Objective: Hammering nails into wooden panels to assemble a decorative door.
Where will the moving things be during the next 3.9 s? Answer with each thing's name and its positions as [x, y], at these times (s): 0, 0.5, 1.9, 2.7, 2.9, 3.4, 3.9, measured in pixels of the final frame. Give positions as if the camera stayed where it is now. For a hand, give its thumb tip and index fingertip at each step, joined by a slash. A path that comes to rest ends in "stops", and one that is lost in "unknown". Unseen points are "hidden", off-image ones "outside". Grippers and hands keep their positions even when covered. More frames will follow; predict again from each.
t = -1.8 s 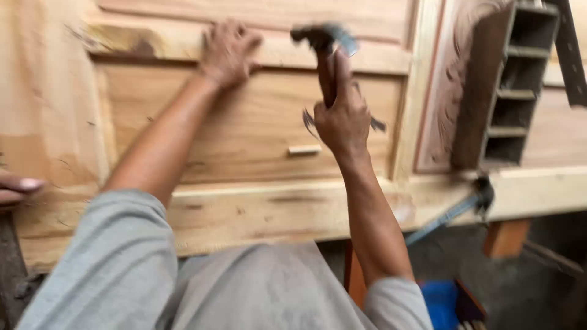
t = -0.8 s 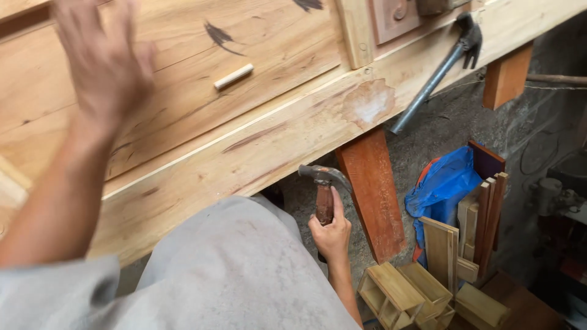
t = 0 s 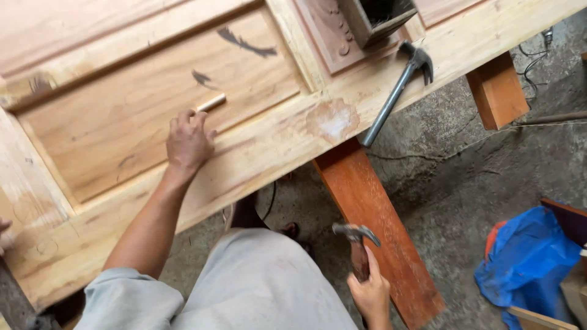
claw hammer with brown wooden handle: [360, 259] [373, 266] [507, 202] [534, 178] [571, 153] outside outside
left hand: [217, 132]/[207, 115] [322, 118]/[314, 97] [445, 71]/[433, 63] [453, 112]/[451, 110] [506, 107]/[506, 101] [536, 84]/[520, 69] [518, 56]/[510, 45]
right hand: [353, 273]/[368, 246] [360, 273]/[381, 261] [502, 212]/[508, 201] [530, 189]/[541, 179] [566, 163]/[565, 155] outside outside

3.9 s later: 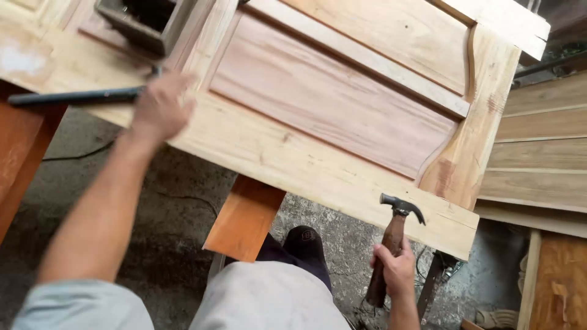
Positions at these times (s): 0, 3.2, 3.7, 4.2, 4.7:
claw hammer with brown wooden handle: [392, 242] [466, 146] [377, 135] [352, 119] [345, 112]
left hand: [192, 95]/[192, 76] [117, 5]/outside [173, 1]/[177, 7] unknown
right hand: [376, 245]/[385, 234] [431, 182]/[437, 175] [366, 146]/[377, 143] [342, 128]/[348, 122] [337, 121]/[343, 115]

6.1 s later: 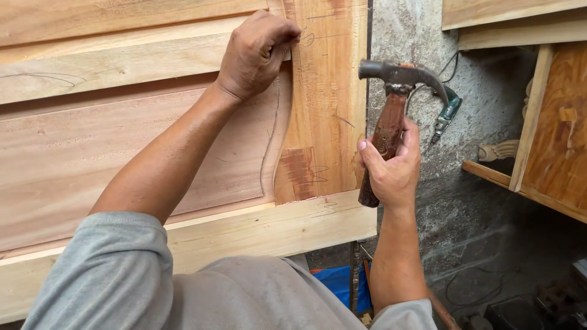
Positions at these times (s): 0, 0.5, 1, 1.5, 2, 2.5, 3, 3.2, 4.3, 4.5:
claw hammer with brown wooden handle: [390, 124] [375, 71] [370, 58] [350, 74] [377, 95] [376, 96] [372, 94] [359, 96] [428, 57] [348, 66]
left hand: [296, 36]/[296, 34] [293, 37]/[293, 37] [291, 39]/outside [260, 41]/[259, 2] [189, 74]/[150, 20] [187, 80]/[157, 39] [187, 76]/[162, 30] [189, 80]/[161, 39] [181, 73]/[145, 34] [182, 78]/[145, 41]
right hand: [362, 141]/[387, 119] [345, 95]/[380, 63] [360, 95]/[397, 53] [344, 105]/[373, 48] [354, 105]/[385, 76] [354, 105]/[382, 74] [351, 108]/[380, 72] [344, 113]/[370, 66] [380, 86]/[404, 55] [347, 95]/[381, 39]

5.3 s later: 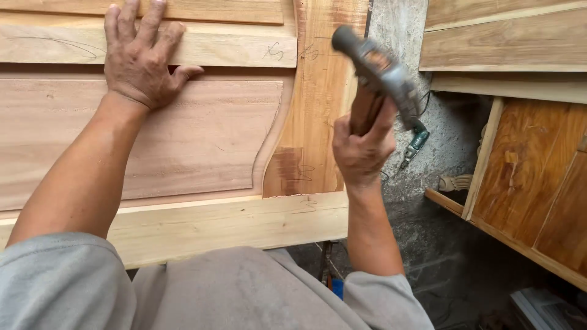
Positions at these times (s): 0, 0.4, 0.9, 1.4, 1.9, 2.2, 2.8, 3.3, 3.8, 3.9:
claw hammer with brown wooden handle: [369, 96] [331, 84] [329, 88] [363, 151] [388, 149] [396, 144] [409, 137] [146, 189] [65, 218] [66, 211]
right hand: [345, 120]/[375, 97] [332, 113]/[357, 69] [327, 123]/[350, 83] [339, 174]/[366, 142] [350, 174]/[374, 138] [355, 167]/[377, 138] [365, 164]/[392, 139] [109, 215]/[55, 203] [1, 247]/outside [4, 246]/outside

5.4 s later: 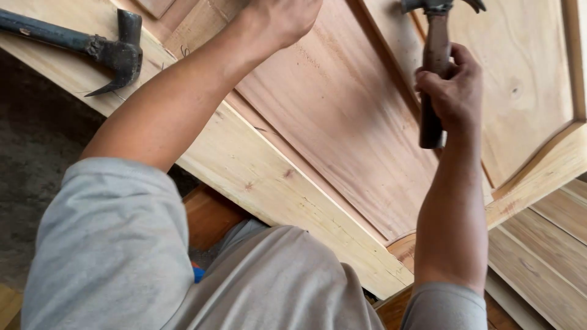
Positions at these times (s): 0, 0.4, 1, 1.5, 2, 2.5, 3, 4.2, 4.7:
claw hammer with brown wooden handle: [436, 60] [471, 57] [471, 57] [471, 57] [471, 57] [471, 57] [480, 73] [314, 146] [312, 153]
right hand: [418, 75]/[433, 52] [370, 75]/[402, 48] [364, 79]/[396, 56] [414, 155]/[459, 137] [387, 211]/[421, 189] [396, 207]/[429, 181] [473, 116]/[485, 106] [344, 164]/[327, 133] [342, 168]/[328, 140]

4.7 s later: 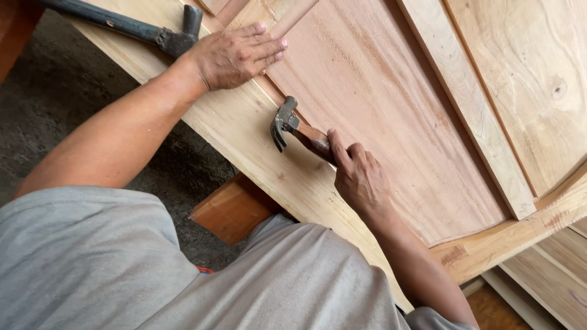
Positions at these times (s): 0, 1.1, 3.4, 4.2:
claw hammer with brown wooden handle: [316, 142] [435, 271] [515, 242] [524, 247]
left hand: [266, 60]/[279, 50] [322, 109]/[335, 93] unknown
right hand: [345, 156]/[333, 127] [437, 287]/[452, 278] [522, 271]/[538, 247] [521, 272]/[543, 247]

